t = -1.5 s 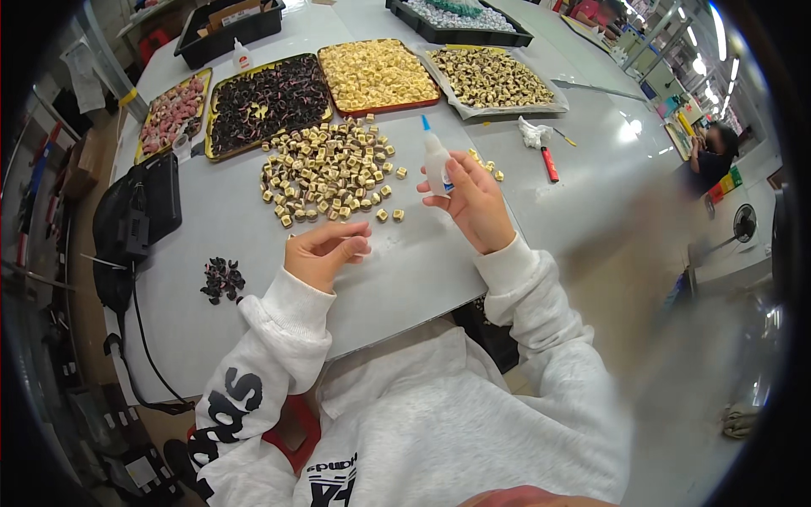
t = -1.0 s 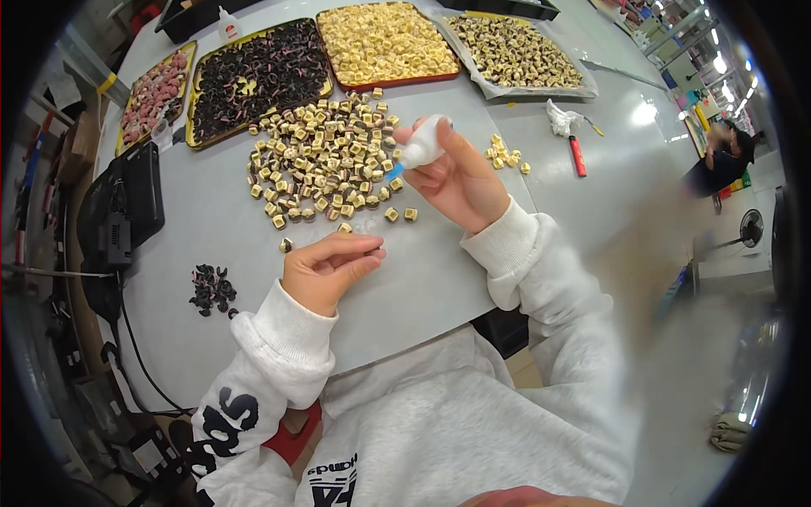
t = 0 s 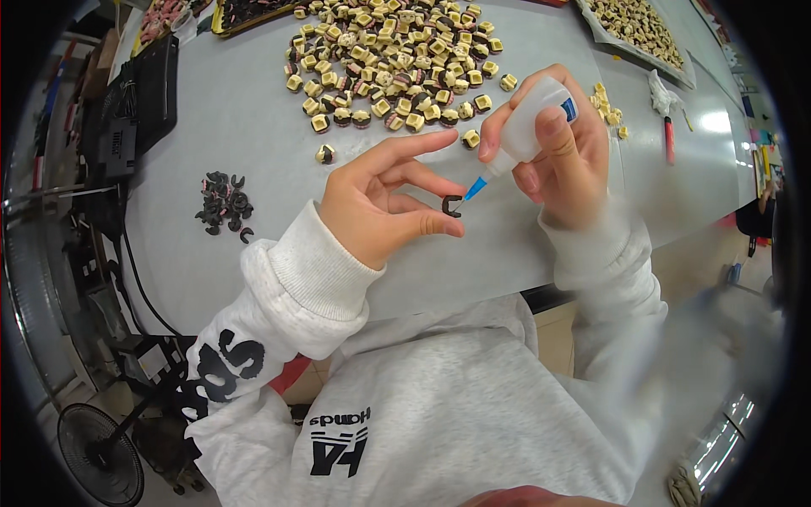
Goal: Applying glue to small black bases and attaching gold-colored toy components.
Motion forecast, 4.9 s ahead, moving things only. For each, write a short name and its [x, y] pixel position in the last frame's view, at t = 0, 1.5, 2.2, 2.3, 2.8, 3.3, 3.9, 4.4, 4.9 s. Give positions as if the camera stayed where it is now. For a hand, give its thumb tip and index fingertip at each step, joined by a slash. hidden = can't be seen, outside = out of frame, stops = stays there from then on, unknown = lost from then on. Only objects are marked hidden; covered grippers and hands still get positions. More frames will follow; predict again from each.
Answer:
glue bottle with blue nozzle: [532, 124] [543, 121] [556, 114] [576, 99] [566, 109] [554, 123] stops
black C-shaped base: [451, 205] [450, 201] [447, 192] [445, 186] [435, 163] [432, 152] [448, 192] [442, 191] [448, 204]
gold toy component: hidden hidden hidden hidden hidden [623, 132] [578, 186] [470, 195] [460, 209]
left hand: [453, 227]/[450, 138] [452, 223]/[448, 141] [453, 216]/[446, 134] [448, 210]/[442, 130] [441, 191]/[429, 121] [437, 177]/[427, 111] [455, 217]/[457, 144] [445, 216]/[447, 152] [445, 223]/[465, 177]
right hand: [555, 103]/[521, 106] [573, 110]/[535, 102] [570, 102]/[550, 95] [587, 95]/[561, 86] [549, 120]/[574, 92] [614, 133]/[634, 123] [578, 200]/[585, 177] [485, 212]/[490, 180] [480, 223]/[472, 172]

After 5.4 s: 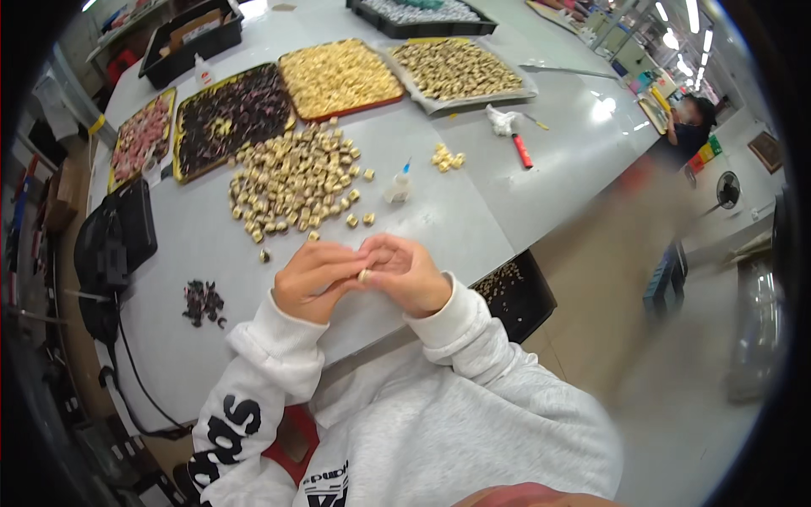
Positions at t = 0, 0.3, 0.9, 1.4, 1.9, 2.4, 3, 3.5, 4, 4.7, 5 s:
glue bottle with blue nozzle: [399, 188] [399, 188] [399, 188] [399, 188] [399, 188] [399, 188] [399, 188] [399, 188] [400, 187] [363, 153] [357, 166]
black C-shaped base: [364, 269] [372, 270] [355, 246] [341, 226] stops
gold toy component: [365, 275] [374, 270] [372, 220] [341, 224] stops
black C-shaped base: hidden hidden hidden hidden hidden hidden [214, 308] [259, 274] [323, 229] [338, 233] [336, 239]
left hand: [358, 283]/[364, 260] [365, 280]/[370, 256] [291, 229]/[304, 208] [262, 225]/[275, 211] [257, 228]/[265, 224] [205, 257]/[198, 247] [229, 303]/[221, 297] [217, 279]/[208, 268] [312, 236]/[316, 221] [344, 247]/[338, 213] [348, 254]/[336, 214]
right hand: [367, 277]/[362, 250] [375, 272]/[369, 244] [387, 221]/[377, 210] [392, 205]/[388, 196] [378, 218]/[368, 238] [436, 197]/[422, 227] [418, 211]/[407, 234] [474, 193]/[469, 195] [404, 201]/[409, 163] [404, 131]/[382, 138] [386, 135]/[359, 158]

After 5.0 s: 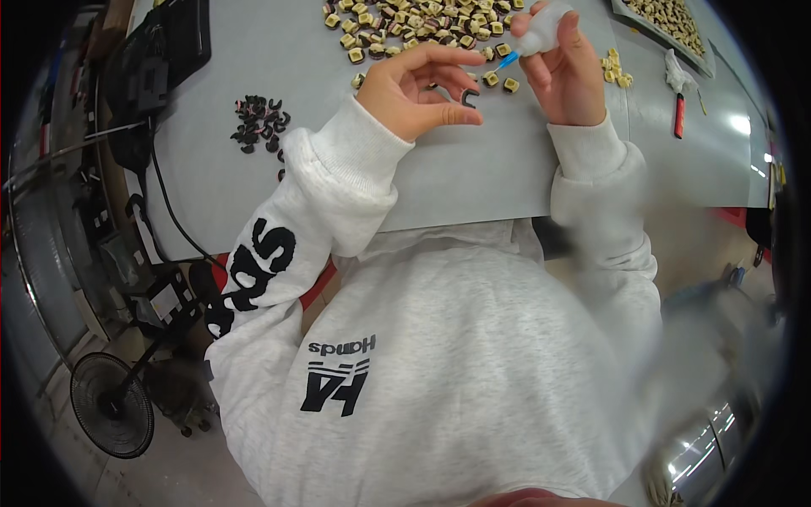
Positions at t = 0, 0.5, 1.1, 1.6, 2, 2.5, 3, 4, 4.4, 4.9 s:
glue bottle with blue nozzle: [542, 32] [552, 41] [556, 43] [562, 44] [565, 45] [569, 48] [574, 48] [585, 51] [586, 51] [595, 48]
left hand: [477, 122]/[480, 67] [475, 104]/[480, 90] [473, 105]/[485, 88] [475, 121]/[487, 90] [478, 123]/[490, 89] [478, 126]/[489, 91] [477, 127]/[488, 90] [478, 117]/[482, 84] [478, 113]/[482, 80] [472, 108]/[476, 75]
right hand: [586, 17]/[536, 19] [626, 64]/[584, 52] [625, 76]/[583, 60] [603, 38]/[561, 30] [597, 34]/[557, 32] [596, 34]/[557, 34] [599, 36]/[562, 33] [609, 47]/[578, 39] stops

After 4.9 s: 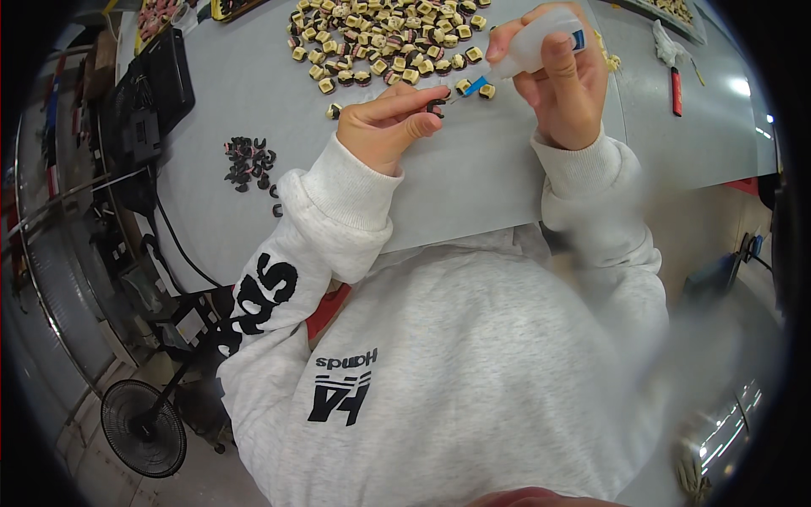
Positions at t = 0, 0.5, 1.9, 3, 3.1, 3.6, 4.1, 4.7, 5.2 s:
glue bottle with blue nozzle: [541, 42] [583, 56] [561, 73] [561, 73] [561, 73] [561, 73] [561, 73] [565, 76] [522, 98]
black C-shaped base: [436, 108] [430, 106] [468, 140] [472, 151] [473, 144] [479, 112] [485, 77] stops
gold toy component: hidden hidden [508, 150] [480, 154] [473, 131] [485, 75] stops
black C-shaped base: [278, 210] [278, 210] [278, 210] [278, 210] [278, 210] [282, 206] [317, 191] [381, 165] [396, 154]
left hand: [438, 123]/[441, 88] [429, 119]/[434, 90] [467, 167]/[481, 132] [465, 166]/[482, 145] [441, 147]/[450, 121] [292, 213]/[282, 196] [301, 185]/[294, 178] [375, 162]/[378, 152] [385, 152]/[392, 139]
right hand: [558, 30]/[529, 26] [579, 65]/[603, 54] [510, 158]/[516, 131] [489, 165]/[488, 122] [476, 146]/[481, 115] [550, 106]/[557, 94] [584, 90]/[608, 80] [562, 84]/[566, 69] [538, 93]/[511, 81]

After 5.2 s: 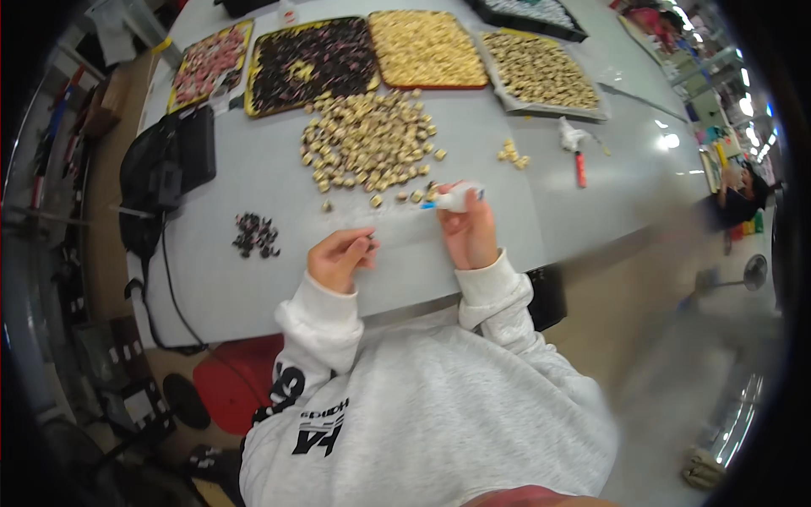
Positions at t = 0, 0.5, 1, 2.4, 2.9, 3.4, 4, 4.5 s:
glue bottle with blue nozzle: [459, 198] [439, 208] [442, 217] [443, 221] [446, 217] [445, 217] [474, 199] [481, 191]
black C-shaped base: [371, 240] [372, 238] [379, 250] [383, 253] [385, 251] [384, 252] [380, 248] [374, 249]
left hand: [363, 240]/[367, 232] [372, 244]/[373, 226] [382, 263]/[379, 242] [387, 270]/[384, 245] [390, 268]/[386, 245] [389, 270]/[385, 247] [382, 259]/[377, 240] [374, 255]/[373, 243]
right hand: [469, 192]/[452, 187] [460, 198]/[433, 194] [463, 209]/[438, 203] [460, 213]/[439, 210] [463, 211]/[442, 208] [461, 212]/[442, 208] [480, 199]/[473, 193] [483, 199]/[497, 185]

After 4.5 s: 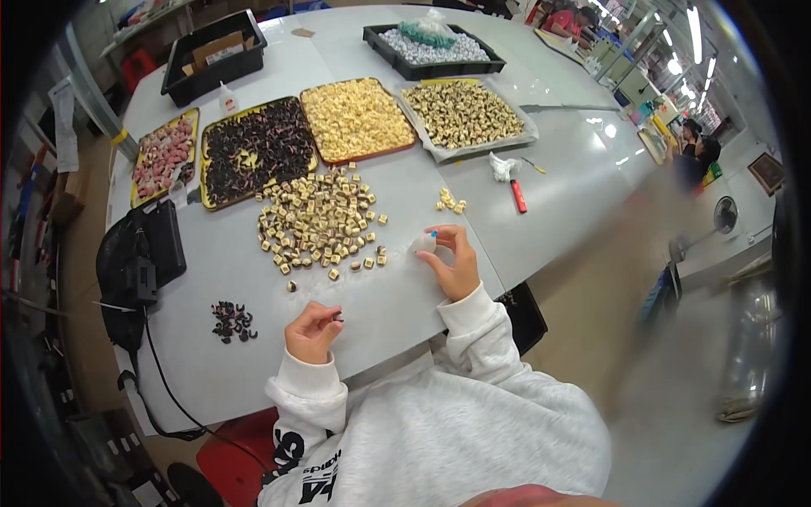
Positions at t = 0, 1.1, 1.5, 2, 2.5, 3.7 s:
black C-shaped base: [338, 318] [332, 315] [333, 314] [335, 317] [339, 332] [370, 302]
gold toy component: hidden [460, 199] [476, 209] [485, 229] [369, 312] [375, 304]
left hand: [341, 323]/[338, 312] [337, 319]/[332, 309] [336, 319]/[332, 309] [340, 323]/[334, 311] [347, 340]/[338, 324] [356, 323]/[346, 301]
right hand: [429, 250]/[439, 235] [465, 205]/[466, 198] [483, 212]/[478, 204] [486, 233]/[483, 222] [374, 319]/[367, 308] [378, 307]/[364, 302]

